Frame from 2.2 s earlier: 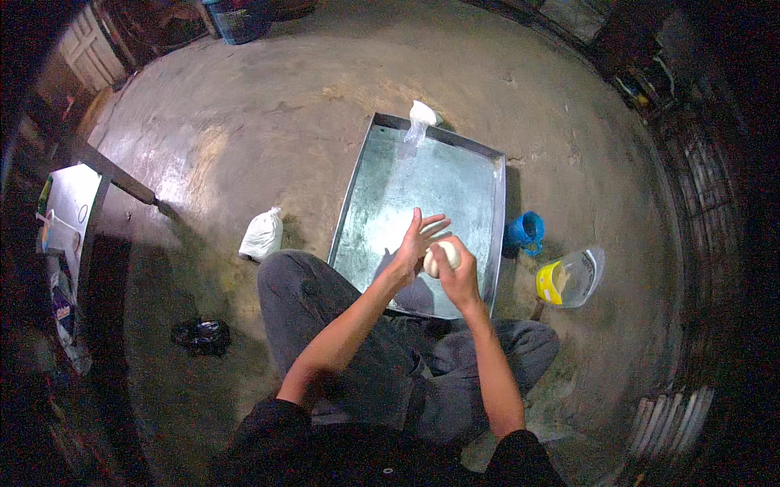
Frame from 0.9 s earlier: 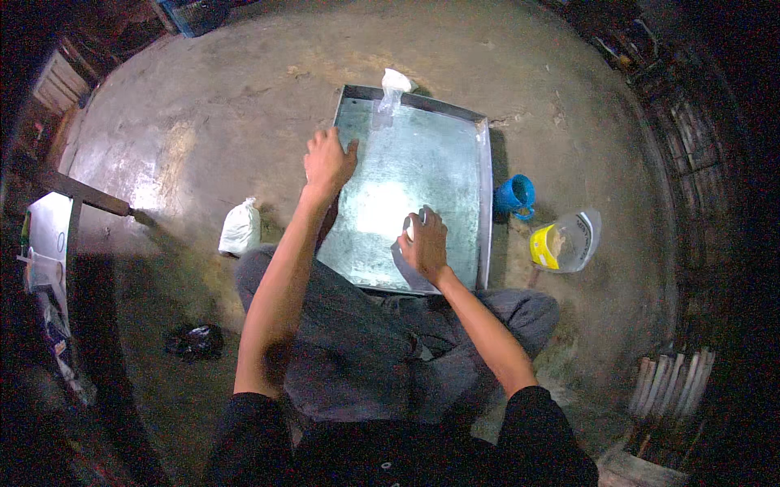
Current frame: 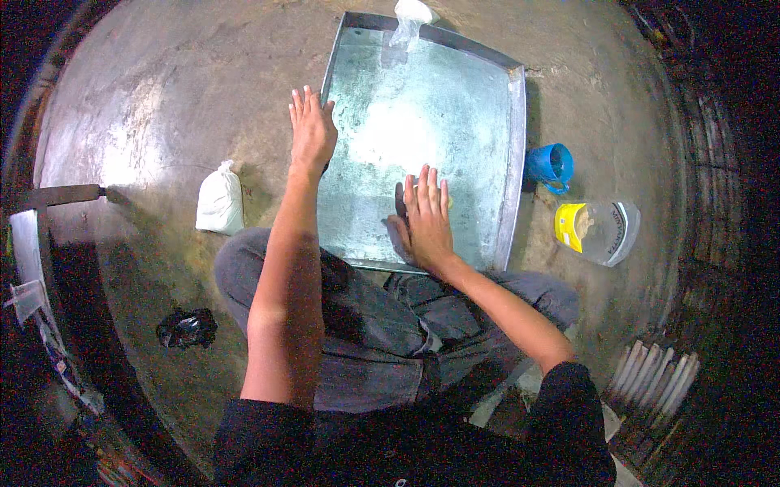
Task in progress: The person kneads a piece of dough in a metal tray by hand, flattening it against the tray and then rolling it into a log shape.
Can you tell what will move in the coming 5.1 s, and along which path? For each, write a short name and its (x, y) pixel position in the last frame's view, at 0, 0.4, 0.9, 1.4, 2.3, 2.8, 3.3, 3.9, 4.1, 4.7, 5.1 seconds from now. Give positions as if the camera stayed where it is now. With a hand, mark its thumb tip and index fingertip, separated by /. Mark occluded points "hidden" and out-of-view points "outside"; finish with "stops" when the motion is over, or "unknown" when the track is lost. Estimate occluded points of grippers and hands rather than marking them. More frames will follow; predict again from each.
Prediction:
pale piece of dough: (427, 200) (443, 149) (426, 158) (416, 194) (395, 182) (412, 155) (391, 157) (384, 195) (391, 175) (393, 149) (380, 168)
left hand: (329, 103)/(312, 88) (342, 103)/(321, 86) (327, 107)/(310, 92) (329, 108)/(308, 96) (337, 106)/(312, 94) (352, 101)/(325, 89) (342, 107)/(316, 93) (341, 105)/(312, 93) (345, 104)/(315, 91) (347, 100)/(321, 87) unknown
right hand: (387, 219)/(411, 176) (417, 123)/(448, 95) (399, 142)/(424, 106) (378, 211)/(382, 167) (378, 219)/(372, 174) (402, 131)/(414, 105) (370, 134)/(381, 101) (326, 212)/(335, 161) (342, 161)/(359, 119) (381, 125)/(400, 95) (357, 159)/(370, 122)

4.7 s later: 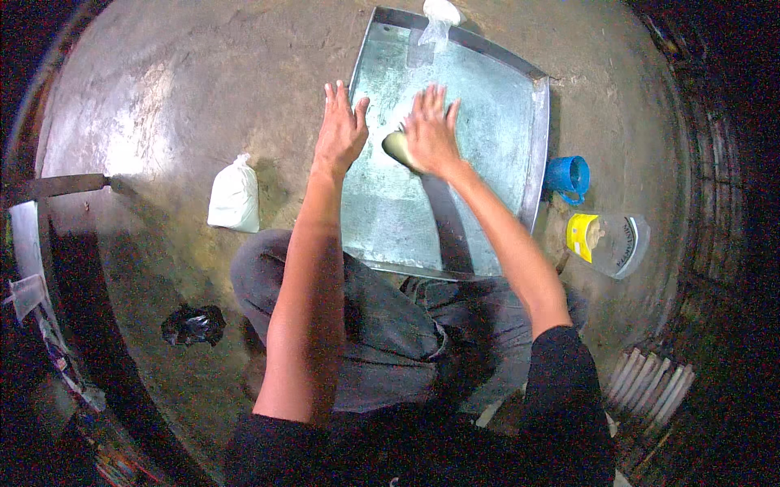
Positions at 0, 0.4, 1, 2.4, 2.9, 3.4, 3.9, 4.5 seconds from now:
pale piece of dough: (411, 151) (397, 170) (396, 154) (401, 193) (385, 199) (390, 200) (391, 182) (406, 139)
right hand: (400, 126)/(420, 97) (375, 160)/(388, 123) (379, 190)/(381, 153) (397, 159)/(404, 134) (354, 191)/(372, 147) (364, 188)/(395, 150) (348, 206)/(371, 158) (392, 121)/(407, 96)

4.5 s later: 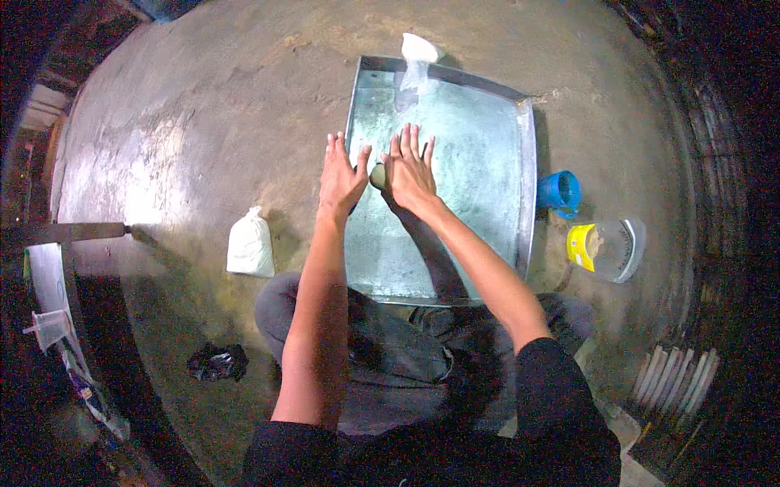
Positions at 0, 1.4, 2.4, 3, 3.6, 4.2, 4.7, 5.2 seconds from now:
pale piece of dough: (400, 179) (419, 233) (409, 176) (414, 177) (414, 172) (418, 170) (413, 235) (426, 225)
left hand: (369, 149)/(336, 136) (429, 208)/(413, 175) (424, 180)/(435, 148) (431, 168)/(429, 135) (427, 164)/(436, 132) (437, 176)/(443, 140) (409, 294)/(435, 272) (446, 223)/(434, 184)
right hand: (384, 164)/(396, 138) (450, 234)/(454, 204) (465, 235)/(469, 215) (460, 234)/(463, 216) (453, 233)/(454, 217) (462, 236)/(465, 219) stops

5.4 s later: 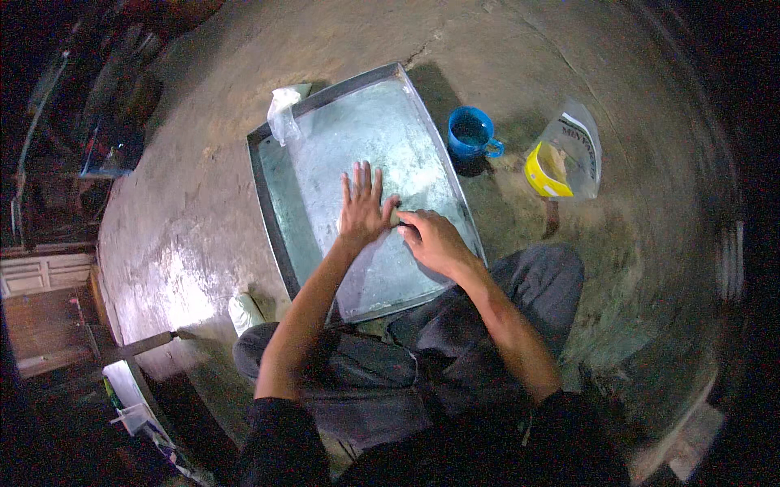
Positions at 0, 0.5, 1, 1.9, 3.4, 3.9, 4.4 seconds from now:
pale piece of dough: (375, 217) (375, 212) (380, 223) (389, 244) (372, 221) (363, 202) (364, 208)
left hand: (394, 203)/(374, 171) (384, 189)/(360, 164) (377, 226)/(353, 200) (382, 226)/(363, 202) (280, 202)/(265, 183) (281, 194)/(267, 183) (285, 191)/(269, 180)
right hand: (403, 229)/(402, 216) (403, 223)/(403, 207) (368, 233)/(373, 203) (386, 225)/(388, 194) (344, 221)/(340, 179) (333, 203)/(336, 166) (327, 220)/(320, 183)

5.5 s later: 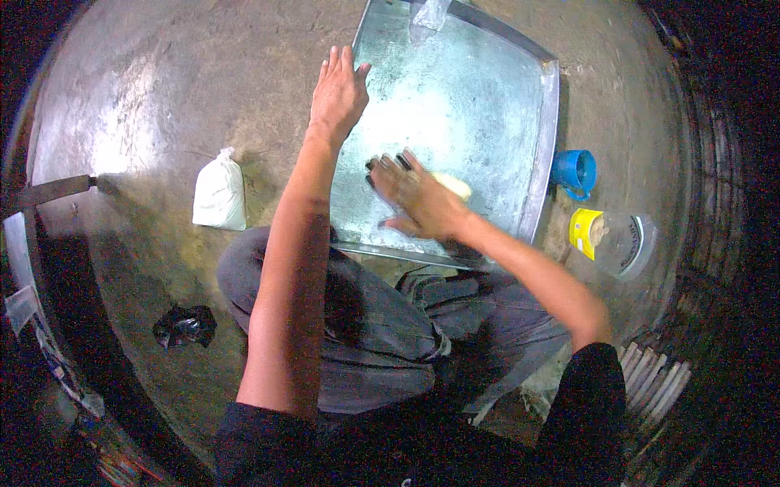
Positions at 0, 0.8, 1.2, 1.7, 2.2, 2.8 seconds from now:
pale piece of dough: (436, 181) (424, 180) (423, 168) (419, 177) (406, 179) (406, 163)
right hand: (383, 206)/(377, 156) (384, 196)/(388, 138) (386, 176)/(398, 117) (378, 209)/(382, 147) (379, 220)/(380, 158) (389, 198)/(399, 135)

